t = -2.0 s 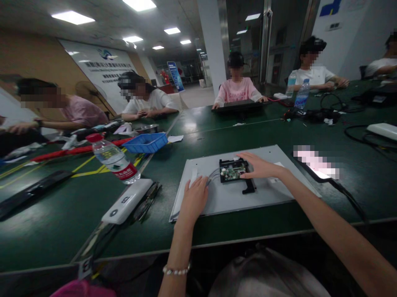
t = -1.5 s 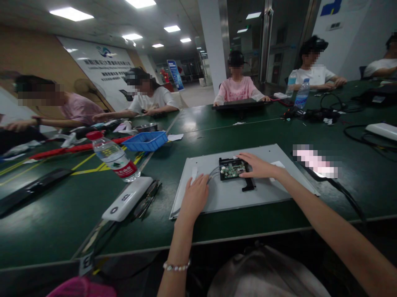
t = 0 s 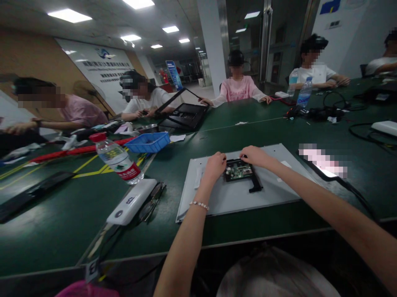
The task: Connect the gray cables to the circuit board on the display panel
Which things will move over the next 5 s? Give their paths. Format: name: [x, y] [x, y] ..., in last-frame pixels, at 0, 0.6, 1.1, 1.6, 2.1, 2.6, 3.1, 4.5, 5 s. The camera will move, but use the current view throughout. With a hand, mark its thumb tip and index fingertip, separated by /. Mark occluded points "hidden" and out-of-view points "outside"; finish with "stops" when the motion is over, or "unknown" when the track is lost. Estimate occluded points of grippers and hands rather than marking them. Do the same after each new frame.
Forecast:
small white tape piece: hidden hidden hidden [257, 153] [257, 153] [257, 153] [244, 153] [235, 157] [238, 157]
left hand: [224, 160]/[226, 160] [224, 160]/[226, 160] [234, 165]/[230, 148] [232, 179]/[230, 153] stops
right hand: [242, 158]/[240, 159] [261, 154]/[258, 154] [261, 157]/[259, 154] [260, 155]/[258, 155] [259, 154]/[259, 155] [261, 153]/[258, 154] [245, 151]/[242, 151] [240, 158]/[235, 159] [255, 155]/[251, 152]

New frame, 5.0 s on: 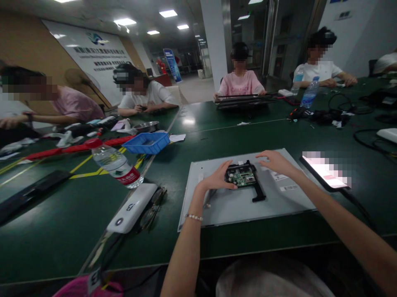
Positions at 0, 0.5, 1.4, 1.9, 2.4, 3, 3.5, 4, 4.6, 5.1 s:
small white tape piece: [264, 168] [266, 169] [259, 174] [259, 175] [259, 174] [261, 171] [260, 175] stops
left hand: [236, 189]/[234, 160] [239, 190]/[234, 161] [253, 185]/[256, 172] [252, 187]/[261, 175] [247, 187]/[261, 176] [247, 188]/[256, 171] [253, 188]/[263, 177] [251, 188]/[262, 177] [208, 170]/[212, 161] [202, 177]/[202, 177]
right hand: [259, 162]/[255, 158] [268, 169]/[263, 166] [261, 173]/[257, 173] [260, 176]/[255, 170] [261, 175]/[257, 171] [265, 171]/[261, 171] [261, 175]/[259, 174] [261, 178]/[260, 177] [265, 172]/[261, 172] [264, 173]/[260, 174]

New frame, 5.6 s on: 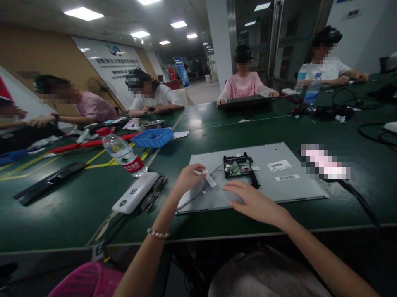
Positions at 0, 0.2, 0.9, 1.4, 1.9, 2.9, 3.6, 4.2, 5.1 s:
gray cable bundle: [206, 185] [206, 185] [216, 174] stops
left hand: [205, 174]/[205, 170] [203, 175]/[205, 171] [210, 188]/[212, 176] [211, 185]/[210, 175] [215, 187]/[211, 177] [212, 189]/[214, 181] [210, 188]/[214, 185] [211, 192]/[216, 187] [211, 184]/[212, 177]
right hand: [232, 202]/[222, 190] [221, 206]/[212, 189] [215, 208]/[210, 190] [217, 210]/[212, 193] [221, 211]/[215, 195] [224, 210]/[216, 197] [224, 208]/[217, 195] [223, 212]/[215, 188] [220, 213]/[214, 193]

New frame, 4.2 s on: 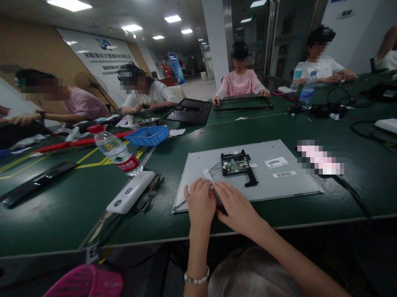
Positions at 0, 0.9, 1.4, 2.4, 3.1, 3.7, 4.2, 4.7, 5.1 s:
gray cable bundle: [214, 170] [214, 170] [214, 170] [214, 170] [214, 170] [214, 171] [212, 174] [212, 179] [206, 180]
left hand: [209, 190]/[214, 185] [209, 183]/[210, 176] [208, 184]/[207, 177] [209, 188]/[213, 179] [209, 186]/[212, 178] [210, 186]/[210, 178] [209, 187]/[210, 181] [210, 189]/[215, 185] [199, 184]/[203, 180]
right hand: [221, 210]/[213, 186] [218, 211]/[212, 191] [217, 211]/[211, 193] [217, 211]/[212, 194] [218, 211]/[212, 193] [218, 210]/[212, 195] stops

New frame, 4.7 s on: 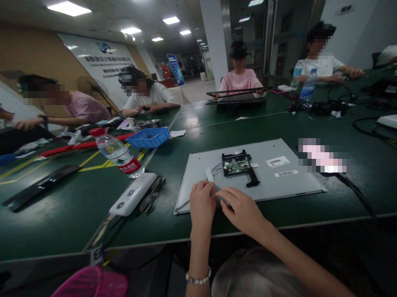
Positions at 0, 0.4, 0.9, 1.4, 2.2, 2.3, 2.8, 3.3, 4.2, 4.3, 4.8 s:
long white tape strip: [210, 176] [203, 176] [204, 173] stops
small white tape piece: [237, 153] [237, 153] [237, 153] [237, 153] [237, 153] [237, 153] [237, 153] [239, 150] [255, 150] stops
small white tape piece: [254, 165] [254, 165] [254, 165] [254, 165] [254, 165] [255, 164] [262, 157] stops
left hand: [212, 190]/[216, 185] [201, 184]/[205, 180] [205, 185]/[204, 177] [205, 188]/[205, 178] [208, 189]/[207, 179] [208, 189]/[207, 179] [207, 186]/[205, 179] [210, 187]/[209, 179] [213, 188]/[212, 178] [213, 188]/[213, 177] [216, 189]/[217, 179]
right hand: [224, 202]/[215, 197] [224, 203]/[214, 197] [224, 204]/[215, 197] [232, 198]/[222, 191] [257, 165]/[255, 164] [258, 163]/[256, 163] [265, 153]/[263, 151] [239, 153]/[238, 151] [265, 150]/[260, 146] [264, 153]/[260, 150] [265, 159]/[263, 158]

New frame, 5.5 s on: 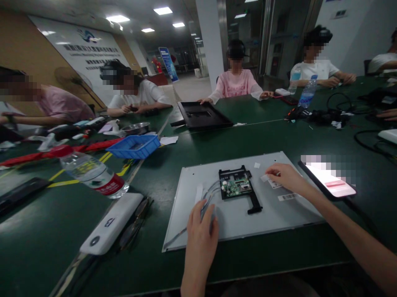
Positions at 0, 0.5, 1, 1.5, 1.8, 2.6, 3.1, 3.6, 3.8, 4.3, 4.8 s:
small white tape piece: [257, 166] [257, 166] [257, 166] [257, 166] [257, 166] [257, 166] [255, 166] [230, 165] [227, 166] stops
gray cable bundle: [206, 200] [205, 202] [204, 202] [206, 198] [202, 211] [202, 211] [202, 211] [202, 211] [202, 211] hidden hidden
left hand: [214, 219]/[216, 206] [211, 217]/[212, 203] [207, 217]/[208, 203] [214, 221]/[215, 205] [218, 221]/[220, 206] [226, 168]/[230, 165] [222, 174]/[227, 172] [219, 175]/[225, 170] [219, 175]/[225, 171] [219, 175]/[225, 172] [219, 175]/[224, 167]
right hand: [269, 175]/[265, 176] [270, 170]/[264, 170] [270, 169]/[264, 169] [272, 171]/[267, 168] [270, 173]/[265, 170] [265, 173]/[260, 169] [260, 169]/[261, 172] [232, 169]/[233, 170] [229, 170]/[229, 171] [229, 172]/[229, 173] [232, 171]/[228, 168]

